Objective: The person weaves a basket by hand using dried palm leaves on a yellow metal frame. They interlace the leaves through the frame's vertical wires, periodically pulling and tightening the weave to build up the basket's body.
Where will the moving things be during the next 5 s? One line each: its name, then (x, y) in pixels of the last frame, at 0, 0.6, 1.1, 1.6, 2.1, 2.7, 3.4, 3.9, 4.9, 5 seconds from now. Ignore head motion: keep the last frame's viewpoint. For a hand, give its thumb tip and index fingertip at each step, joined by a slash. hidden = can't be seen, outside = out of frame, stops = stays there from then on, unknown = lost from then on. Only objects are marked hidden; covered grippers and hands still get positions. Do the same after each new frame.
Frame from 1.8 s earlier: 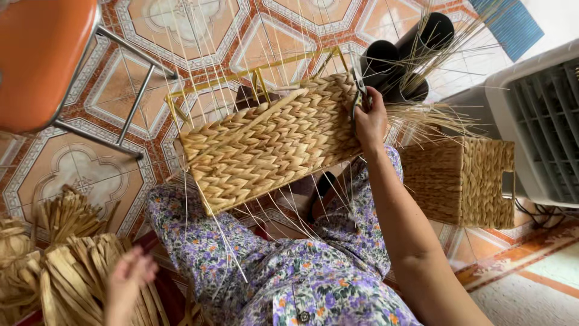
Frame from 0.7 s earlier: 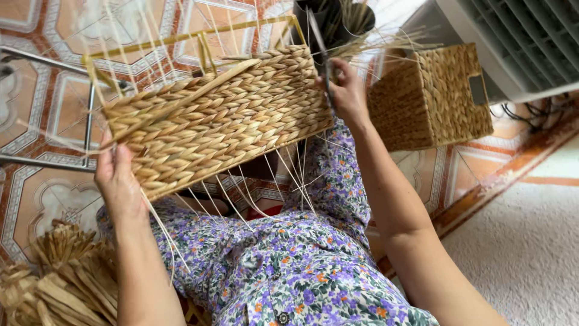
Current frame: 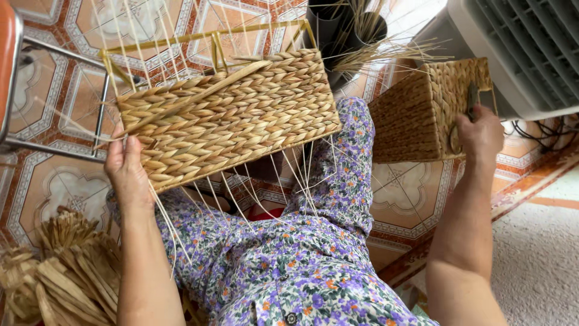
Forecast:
partly woven basket on yellow metal frame: (226, 113) (232, 98) (233, 136) (228, 136) (221, 143) (249, 135) (312, 100) (329, 111) (312, 90) (312, 86)
dark metal scissors: (467, 118) (536, 143) stops
long dried palm leaf strip: hidden hidden hidden hidden hidden hidden hidden (224, 251) (170, 209) (148, 199)
left hand: (134, 137)/(123, 120) (114, 142)/(102, 121) (147, 190)/(131, 176) (153, 198)/(136, 185) (150, 194)/(130, 181) (96, 258)/(91, 251) (244, 211)/(222, 200) (241, 204)/(226, 202) (156, 186)/(166, 183) (135, 186)/(146, 180)
right hand: (456, 112)/(477, 100) (344, 74)/(342, 62) (329, 100)/(327, 90) (324, 101)/(330, 83) (285, 73)/(266, 64) (312, 72)/(321, 55) (361, 67)/(368, 56) (380, 77)/(385, 67) (383, 55)/(387, 41) (391, 54)/(392, 39)

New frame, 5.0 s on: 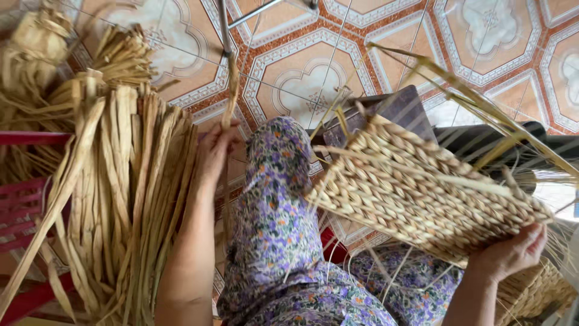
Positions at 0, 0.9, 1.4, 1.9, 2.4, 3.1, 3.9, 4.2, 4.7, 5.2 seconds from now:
partly woven basket on yellow metal frame: (434, 181) (385, 213) (374, 202) (383, 198) (413, 247) (413, 247) (395, 238) (388, 233) (388, 231) (394, 236)
long dried palm leaf strip: (226, 149) (284, 206) (246, 206) (96, 212) (296, 292) (358, 273) (370, 215) (360, 204) (342, 221) (348, 226)
left hand: (226, 130)/(236, 131) (291, 214)/(297, 213) (253, 213)/(266, 210) (112, 220)/(123, 207) outside/(355, 309) (435, 300)/(438, 288) (474, 242)/(471, 234) (455, 233)/(463, 221) (436, 253)/(448, 229) (441, 225)/(436, 217)
right hand: (536, 228)/(539, 213) (500, 246)/(516, 231) (505, 245)/(525, 232) (510, 244)/(531, 230) outside/(496, 295) (469, 287)/(461, 276) (484, 264)/(499, 269) (476, 267)/(494, 272) (497, 221)/(502, 222) (509, 247)/(506, 236)

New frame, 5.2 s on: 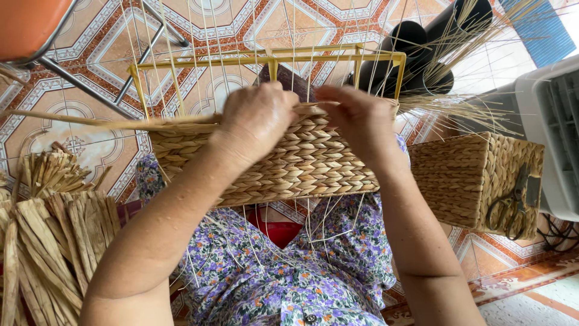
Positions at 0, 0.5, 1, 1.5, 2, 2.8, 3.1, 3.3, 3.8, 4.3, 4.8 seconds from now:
long dried palm leaf strip: (158, 123) (182, 146) (185, 166) (176, 140) (147, 82) (195, 17) (222, 28) (127, 78) (137, 165) (135, 143) (252, 133)
left hand: (293, 112)/(289, 108) (301, 92)/(301, 99) (268, 100)/(262, 100) (289, 105)/(291, 97) (269, 105)/(260, 91) (282, 49)/(293, 70) (280, 89)/(263, 32) (267, 92)/(247, 45) (272, 137)/(263, 103) (257, 101)/(248, 82) (269, 106)/(269, 99)
right hand: (328, 98)/(324, 92) (317, 93)/(319, 91) (309, 97)/(304, 93) (309, 96)/(311, 92) (289, 109)/(288, 99) (305, 90)/(302, 86) (289, 92)/(285, 86) (290, 97)/(286, 90) (289, 89)/(295, 81) (279, 99)/(277, 91) (285, 87)/(290, 79)

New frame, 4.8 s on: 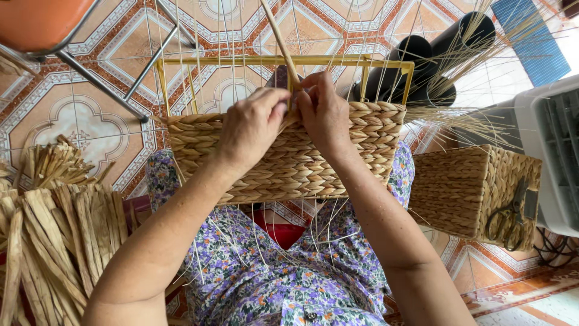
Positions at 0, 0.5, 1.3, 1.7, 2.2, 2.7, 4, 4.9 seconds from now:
partly woven basket on yellow metal frame: (285, 140) (283, 138) (282, 142) (287, 142) (288, 149) (285, 144) (294, 152) (292, 150)
long dried palm leaf strip: (267, 136) (248, 158) (245, 180) (245, 180) (245, 180) (245, 180) (169, 66) (154, 132)
left hand: (285, 110)/(286, 103) (265, 86)/(264, 83) (145, 137)/(132, 119) (187, 149)/(187, 137) (190, 156)/(194, 148) (186, 162)/(191, 151) (289, 146)/(273, 132) (248, 126)/(231, 99)
right hand: (303, 93)/(308, 85) (295, 97)/(291, 92) (400, 120)/(399, 111) (400, 113)/(404, 105) (403, 114)/(405, 103) (400, 112)/(403, 101) (286, 119)/(290, 112) (289, 123)/(282, 107)

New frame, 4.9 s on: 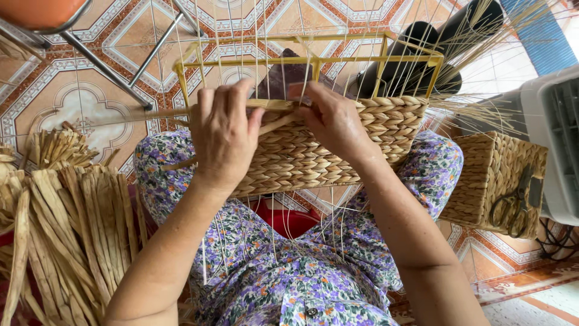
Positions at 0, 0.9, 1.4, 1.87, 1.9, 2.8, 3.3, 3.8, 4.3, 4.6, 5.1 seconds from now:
partly woven basket on yellow metal frame: (306, 134) (310, 134) (311, 134) (311, 133) (311, 133) (313, 135) stops
long dried palm leaf strip: (172, 112) (141, 157) (150, 207) (171, 190) (171, 191) (246, 42) (237, 111) (148, 143) (121, 180) (113, 150) (101, 151)
left hand: (264, 110)/(250, 82) (297, 109)/(273, 96) (297, 121)/(297, 116) (254, 131)/(246, 103) (260, 134)/(251, 100) (273, 85)/(275, 76) (250, 116)/(230, 89) (257, 115)/(258, 109) (230, 123)/(220, 120) (257, 143)/(249, 108) (264, 111)/(245, 104)
right hand: (303, 108)/(297, 92) (294, 98)/(293, 90) (294, 101)/(298, 94) (290, 95)/(295, 85) (290, 95)/(294, 83) (288, 96)/(286, 84) (276, 102)/(278, 100) (274, 100)/(277, 98) (277, 94)/(281, 84) (278, 93)/(281, 79) (265, 102)/(265, 92)

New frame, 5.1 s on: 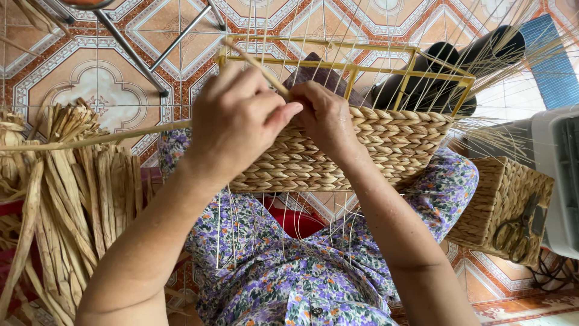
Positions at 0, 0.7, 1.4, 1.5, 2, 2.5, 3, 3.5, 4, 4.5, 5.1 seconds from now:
long dried palm leaf strip: (145, 130) (156, 176) (135, 192) stops
long dried palm leaf strip: hidden hidden hidden hidden (78, 241) outside (129, 100) (179, 123) (182, 130) (182, 118) (181, 127)
left hand: (294, 110)/(277, 102) (262, 101)/(252, 92) (25, 137)/(12, 128) (21, 157)/(22, 155) (102, 183)/(91, 185) (70, 121)/(63, 114) (275, 132)/(275, 120) (287, 126)/(289, 110) (289, 118)/(282, 106) stops
right hand: (292, 103)/(294, 93) (294, 103)/(291, 94) (375, 100)/(372, 96) (385, 112)/(381, 111) (381, 126)/(376, 126) (373, 126)/(366, 124) (310, 120)/(303, 108) (300, 126)/(305, 112) (303, 107)/(302, 91) (308, 131)/(310, 125) (301, 102)/(297, 98)

